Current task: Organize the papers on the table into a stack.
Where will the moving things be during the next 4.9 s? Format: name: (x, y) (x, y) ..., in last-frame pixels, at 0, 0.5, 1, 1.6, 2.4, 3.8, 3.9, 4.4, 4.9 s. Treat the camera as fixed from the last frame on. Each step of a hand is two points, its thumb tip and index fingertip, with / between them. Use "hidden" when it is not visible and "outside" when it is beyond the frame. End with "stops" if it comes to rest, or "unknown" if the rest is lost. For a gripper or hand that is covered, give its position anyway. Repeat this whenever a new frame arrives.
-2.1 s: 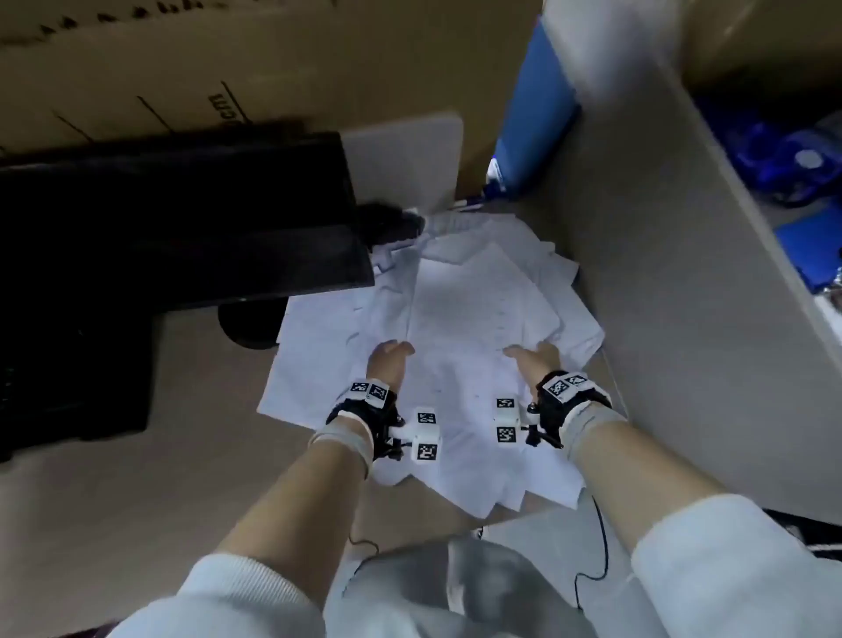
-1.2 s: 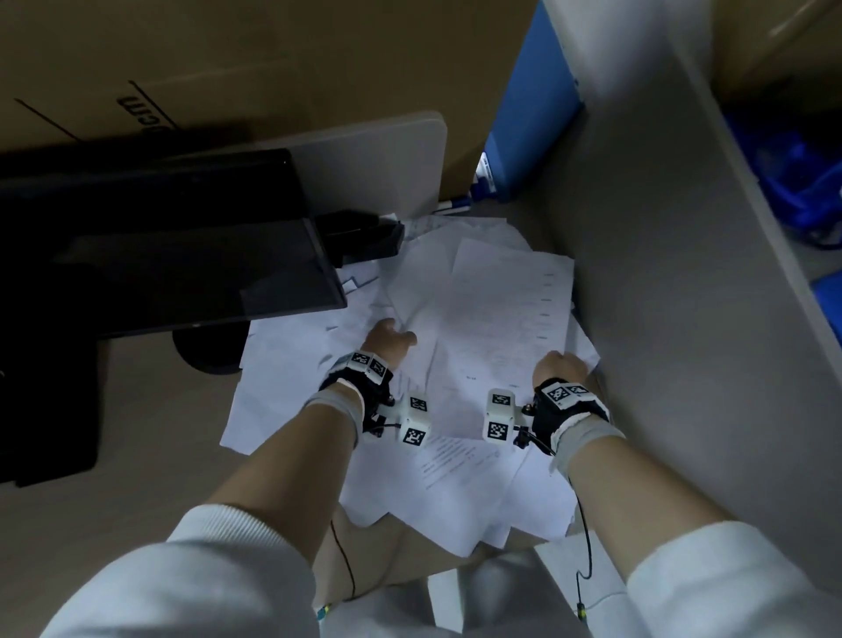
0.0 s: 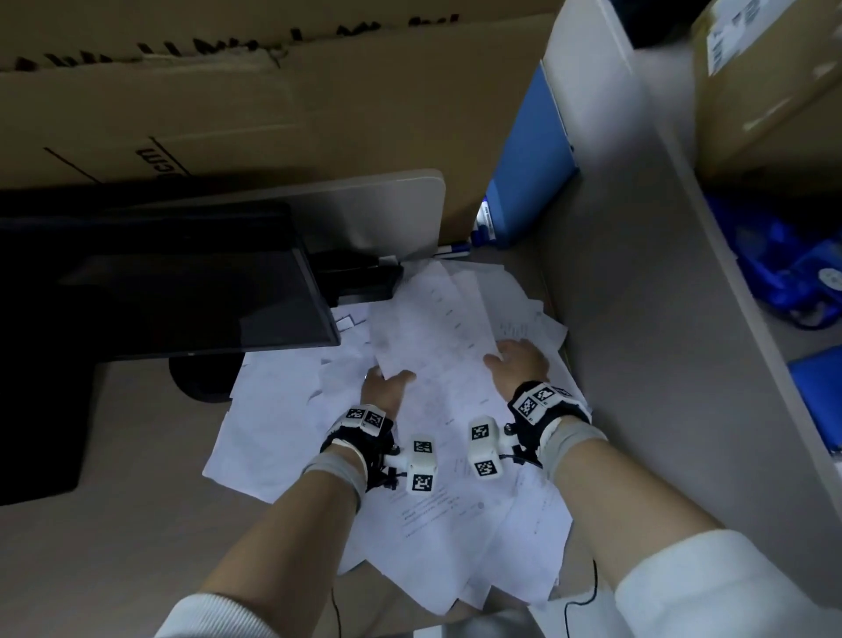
bunch of white papers: (447, 362) (453, 395) (406, 435) (417, 416) (419, 450) (432, 427) (423, 424) (412, 439) (412, 454)
left hand: (409, 377)/(390, 375) (425, 409)/(423, 419) (381, 442)/(380, 458) (357, 431)/(335, 439) (358, 442)/(363, 442) (316, 421)/(323, 421) (326, 412)/(330, 413) (366, 451)/(353, 448) (395, 489)/(376, 480)
right hand: (487, 355)/(493, 352) (517, 370)/(519, 346) (439, 399)/(455, 353) (469, 411)/(476, 395) (443, 420)/(469, 403) unknown

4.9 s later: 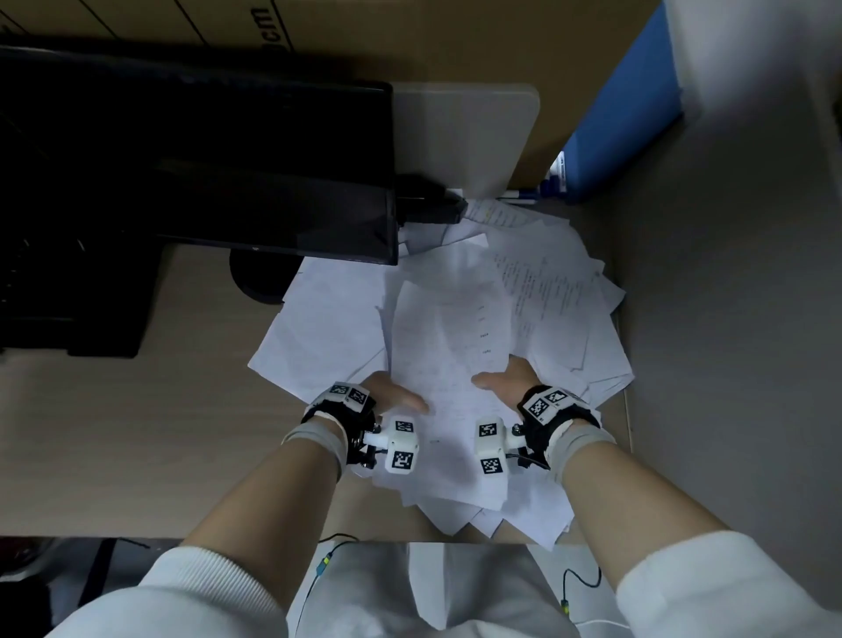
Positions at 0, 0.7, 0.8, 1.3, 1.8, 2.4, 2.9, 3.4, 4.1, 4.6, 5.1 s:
bunch of white papers: (450, 381) (468, 350) (468, 349) (474, 375) (488, 419) (456, 418) (464, 427) (420, 449) (448, 419) (520, 309) (524, 282)
left hand: (431, 408)/(411, 399) (433, 336)/(394, 315) (429, 333)/(377, 318) (419, 376)/(416, 364) (430, 387)/(424, 368) (374, 428)/(366, 382) (367, 375)/(376, 363) (380, 430)/(374, 436) (408, 414)/(397, 418) (495, 324)/(478, 337) (488, 300)/(477, 300)
right hand: (478, 377)/(489, 369) (490, 343)/(517, 335) (493, 347)/(510, 345) (500, 363)/(527, 357) (530, 433)/(564, 444) (527, 438)/(546, 409) (545, 388)/(540, 374) (463, 410)/(491, 377) (486, 391)/(480, 385) (547, 296)/(543, 304) (555, 286)/(552, 290)

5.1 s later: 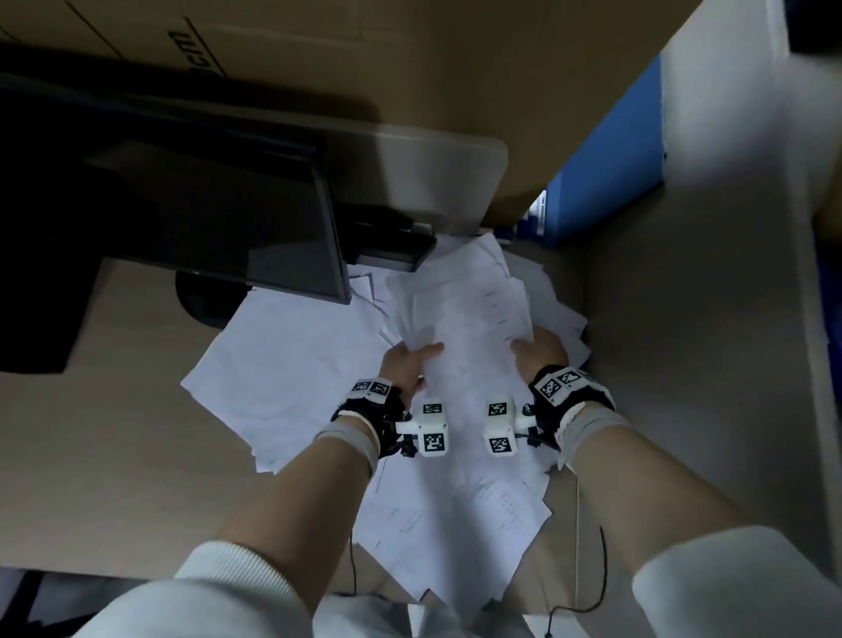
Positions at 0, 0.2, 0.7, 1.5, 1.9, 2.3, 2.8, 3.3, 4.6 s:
bunch of white papers: (471, 353) (483, 342) (485, 361) (449, 434) (388, 504) outside outside (332, 540) outside
white sheet with printed text: hidden hidden hidden (554, 320) (510, 308) (409, 316) (414, 386) (411, 402) (332, 335)
left hand: (442, 351)/(434, 346) (455, 344)/(450, 333) (453, 334)/(425, 323) (385, 370)/(394, 379) (325, 419)/(328, 415) (323, 379)/(351, 396) (328, 411)/(351, 429) (315, 435)/(320, 438) (321, 412)/(323, 397)
right hand: (517, 340)/(514, 342) (528, 342)/(526, 341) (524, 349)/(533, 354) (567, 366)/(585, 345) (559, 358)/(558, 336) (411, 416)/(413, 398) (379, 503)/(363, 487) (423, 494)/(400, 480) (453, 408)/(460, 428)

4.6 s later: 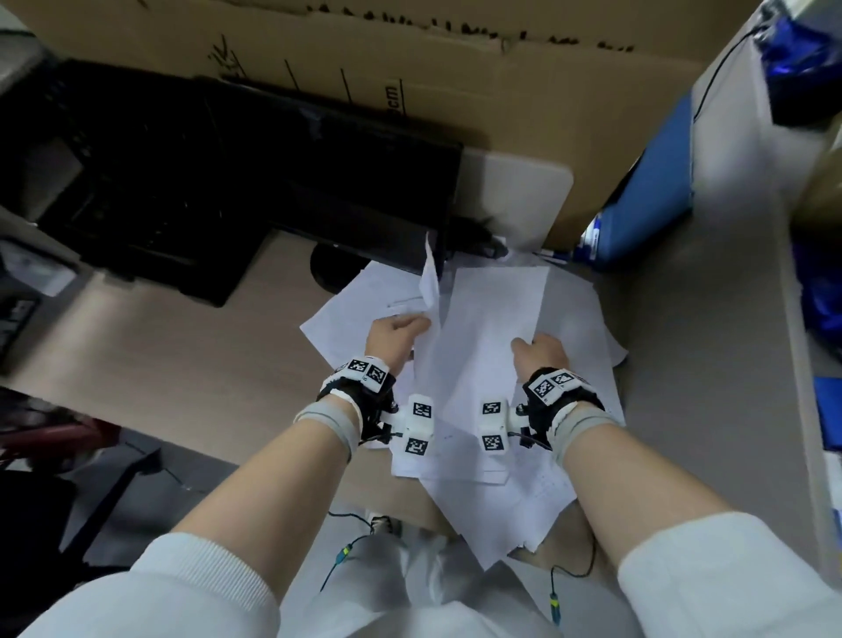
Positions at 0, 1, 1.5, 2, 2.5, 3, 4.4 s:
bunch of white papers: (467, 375) (453, 377) (451, 353) (475, 349) (515, 349) (561, 331) (598, 335)
white sheet with printed text: (429, 292) (453, 388) hidden hidden hidden hidden hidden
left hand: (425, 322)/(425, 318) (406, 388)/(392, 392) (424, 367)/(417, 376) (438, 363)/(429, 353) (445, 365)/(427, 348) (473, 366)/(450, 356) (524, 336)/(530, 318)
right hand: (517, 344)/(522, 356) (513, 393)/(511, 379) (481, 378)/(506, 372) (510, 377)/(526, 383) (554, 385)/(550, 387) (605, 369)/(607, 357) (634, 353)/(626, 346)

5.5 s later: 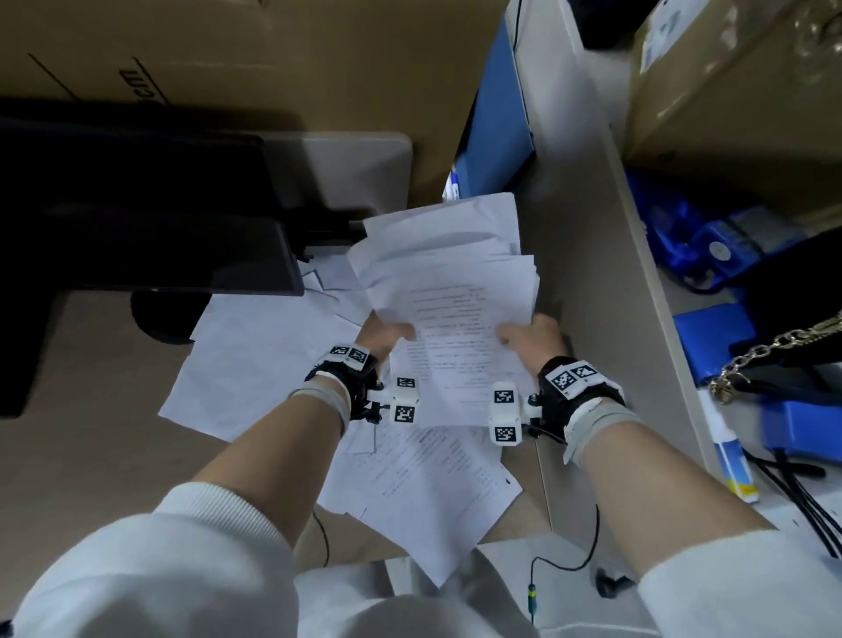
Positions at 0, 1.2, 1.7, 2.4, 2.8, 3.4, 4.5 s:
bunch of white papers: (454, 316) (394, 420) (411, 472) (463, 401) (365, 396) (270, 403) (261, 371)
left hand: (413, 343)/(420, 322) (356, 431)/(357, 429) (379, 490)/(370, 495) (414, 443)/(415, 446) (310, 435)/(309, 423) (224, 413)/(217, 412) (217, 368)/(207, 378)
right hand: (499, 338)/(499, 335) (436, 401)/(440, 396) (439, 455)/(454, 447) (489, 391)/(488, 385) (403, 387)/(399, 383) (318, 391)/(327, 381) (297, 352)/(309, 362)

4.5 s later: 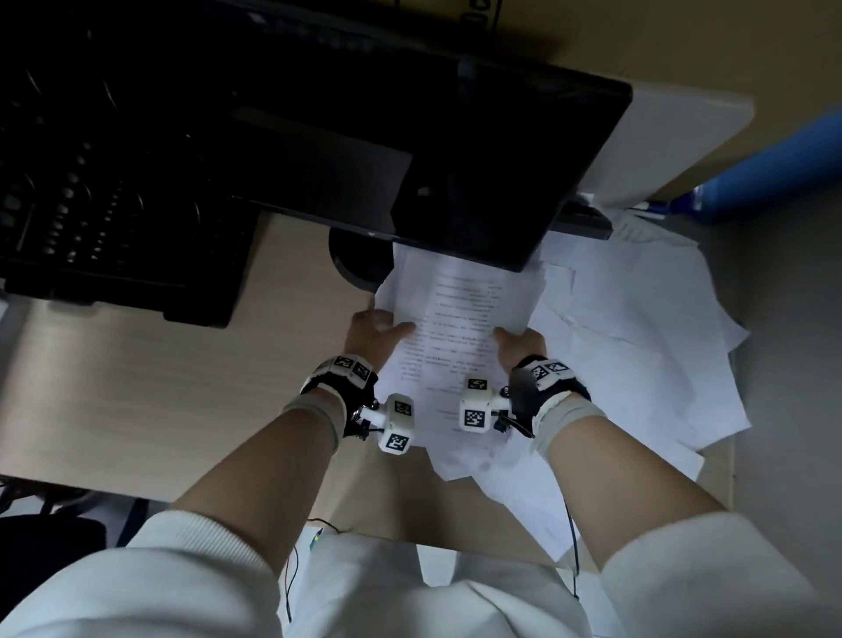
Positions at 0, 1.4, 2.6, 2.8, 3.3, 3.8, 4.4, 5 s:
bunch of white papers: (454, 342) (481, 360) (469, 348) (470, 349) (446, 356) (428, 351) (392, 389) (556, 441)
left hand: (413, 329)/(397, 336) (419, 362)/(424, 376) (455, 354)/(434, 361) (459, 357)/(450, 358) (417, 349)/(390, 352) (388, 353)/(379, 351) (357, 389)/(316, 365) (506, 435)/(496, 417)
right hand: (498, 333)/(501, 345) (542, 321)/(538, 331) (513, 339)/(541, 316) (503, 343)/(536, 319) (489, 351)/(498, 353) (449, 355)/(493, 342) (418, 392)/(438, 381) (593, 457)/(608, 457)

